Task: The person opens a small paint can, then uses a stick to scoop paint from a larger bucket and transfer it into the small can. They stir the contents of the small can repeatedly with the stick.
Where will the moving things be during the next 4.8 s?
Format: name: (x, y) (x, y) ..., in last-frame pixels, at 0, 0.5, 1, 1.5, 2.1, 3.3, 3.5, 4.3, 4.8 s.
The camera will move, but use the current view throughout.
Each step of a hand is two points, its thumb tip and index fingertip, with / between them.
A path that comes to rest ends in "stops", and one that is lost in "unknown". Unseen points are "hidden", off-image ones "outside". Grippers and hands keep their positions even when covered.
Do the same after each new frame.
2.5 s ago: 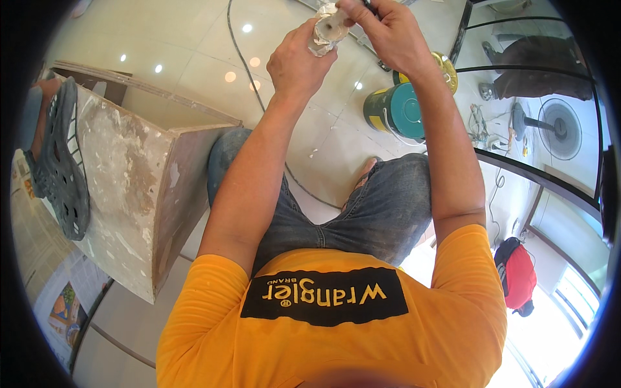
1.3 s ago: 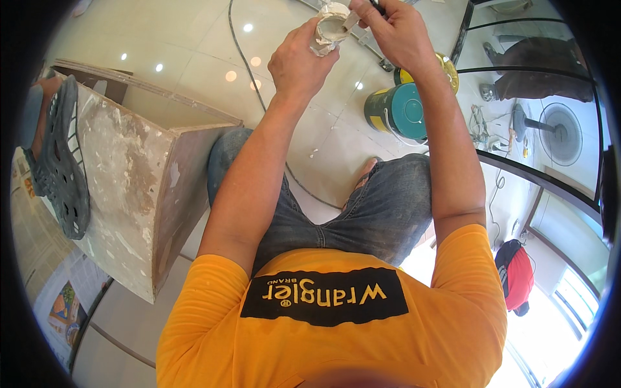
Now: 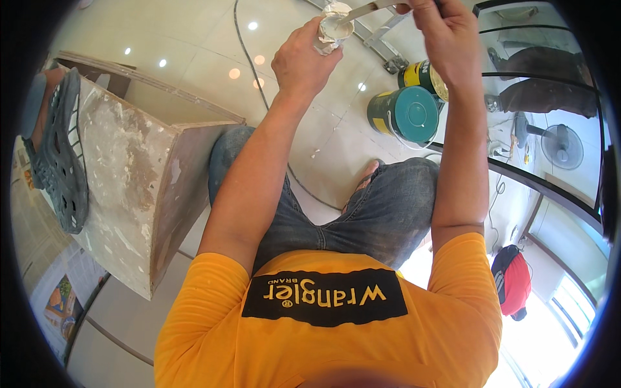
small paint-crusted can: (335, 29) (334, 29) (323, 32) (329, 39) (338, 44) (361, 57) (372, 65) (405, 80) (399, 77)
flat metal stirring stick: (367, 10) (358, 10) (353, 10) (356, 24) (367, 30) (391, 47) (401, 59) (433, 75) (425, 67)
thin black paintbrush: (437, 4) (386, 11) (472, 64) (485, 71) (500, 79) (481, 111) (483, 106) (477, 106) (469, 94)
yellow and black tin with gold top: (424, 79) (424, 79) (424, 79) (445, 78) (488, 87) (485, 125) (488, 127) (496, 129) (494, 122)
left hand: (338, 50)/(322, 21) (337, 50)/(321, 21) (335, 51)/(313, 25) (338, 57)/(321, 30) (347, 62)/(333, 35) (366, 74)/(354, 45) (372, 83)/(364, 54) (403, 96)/(398, 67) (397, 95)/(391, 67)
right hand: outside (355, 2)/(361, 15) (457, 57)/(458, 71) (440, 74)/(440, 78) (483, 74)/(477, 77) (475, 120)/(476, 123) (478, 118)/(479, 122) (478, 119)/(482, 118) (472, 108)/(477, 106)

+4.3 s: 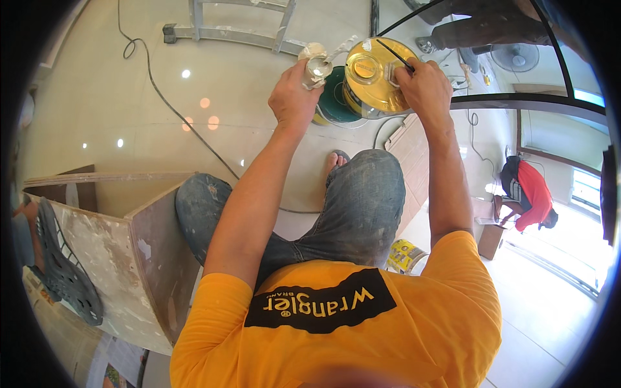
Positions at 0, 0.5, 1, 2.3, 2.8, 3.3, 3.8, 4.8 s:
small paint-crusted can: (316, 68) (310, 68) (308, 69) (293, 72) (292, 70) (306, 68) (316, 61) (237, 69)
flat metal stirring stick: (340, 49) (329, 46) (325, 46) (306, 47) (307, 46) (323, 42) (336, 35) (245, 33)
thin black paintbrush: (396, 55) (381, 49) (373, 45) (339, 40) (338, 40) (363, 42) (401, 40) (367, 34)
yellow and black tin with gold top: (376, 78) (367, 74) (359, 71) (332, 70) (333, 69) (352, 70) (380, 66) (350, 51)
left hand: (322, 84)/(303, 60) (317, 86)/(298, 63) (316, 85)/(296, 63) (300, 88)/(280, 68) (301, 86)/(280, 66) (311, 86)/(293, 62) (324, 79)/(303, 55) (257, 78)/(230, 60)
right hand: (402, 68)/(407, 65) (388, 61)/(395, 56) (381, 58)/(388, 55) (348, 53)/(360, 42) (347, 52)/(360, 42) (371, 56)/(382, 51) (406, 53)/(412, 58) (366, 45)/(375, 49)

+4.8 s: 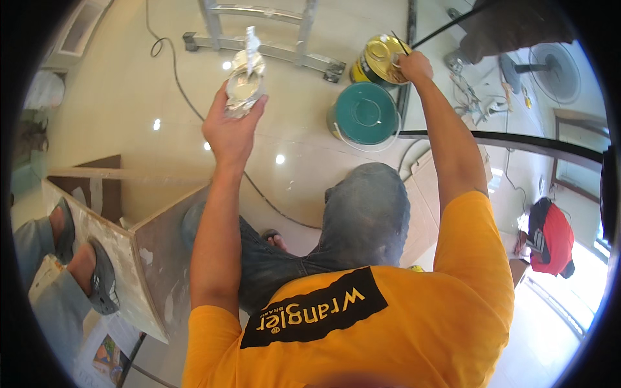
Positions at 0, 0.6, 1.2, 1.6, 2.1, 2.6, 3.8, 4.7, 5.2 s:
small paint-crusted can: (244, 87) (246, 74) (249, 69) (250, 70) (248, 70) (248, 71) (242, 70) stops
flat metal stirring stick: (251, 48) (249, 40) (235, 50) (234, 60) (234, 67) (229, 67) (235, 54) (237, 56) (227, 65)
thin black paintbrush: (401, 44) (278, 5) (249, 12) (243, 23) (243, 29) (236, 34) (227, 25) (227, 22) (221, 26)
yellow and black tin with gold top: (381, 62) (344, 77) stops
left hand: (264, 97)/(239, 76) (263, 91)/(238, 67) (264, 89)/(238, 62) (266, 92)/(239, 67) (261, 91)/(234, 68) (261, 91)/(234, 68) (258, 89)/(228, 66) stops
right hand: (399, 56)/(409, 61) (261, 39)/(268, 22) (232, 44)/(251, 34) (231, 51)/(252, 45) (229, 48)/(248, 48) (222, 50)/(242, 50) (220, 43)/(247, 38) (220, 45)/(246, 38) (212, 48)/(235, 46)

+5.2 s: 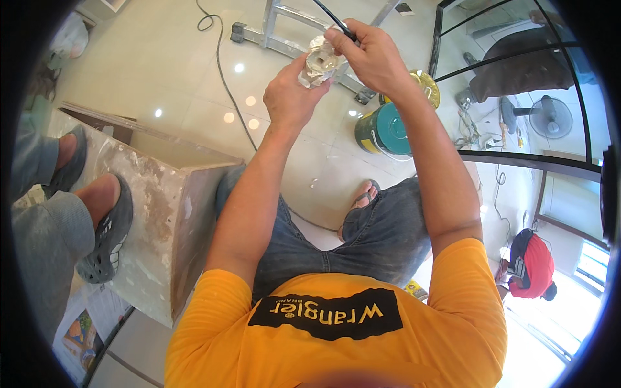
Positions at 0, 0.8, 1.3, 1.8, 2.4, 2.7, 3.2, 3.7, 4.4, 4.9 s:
flat metal stirring stick: (328, 51) (327, 51) (323, 43) (330, 37) (333, 49) (340, 44) (330, 49) (325, 39) (324, 45) (332, 37)
thin black paintbrush: (336, 19) (332, 19) (341, 20) (351, 20) (343, 22) (350, 22) (343, 24) (349, 23) (345, 25) (358, 22)
right hand: (327, 32)/(335, 40) (327, 33)/(338, 38) (326, 29)/(334, 36) (335, 27)/(343, 36) (331, 33)/(343, 41) (336, 28)/(348, 37) (333, 32)/(343, 40) (333, 24)/(341, 36) (331, 27)/(340, 39) (339, 22)/(347, 34)

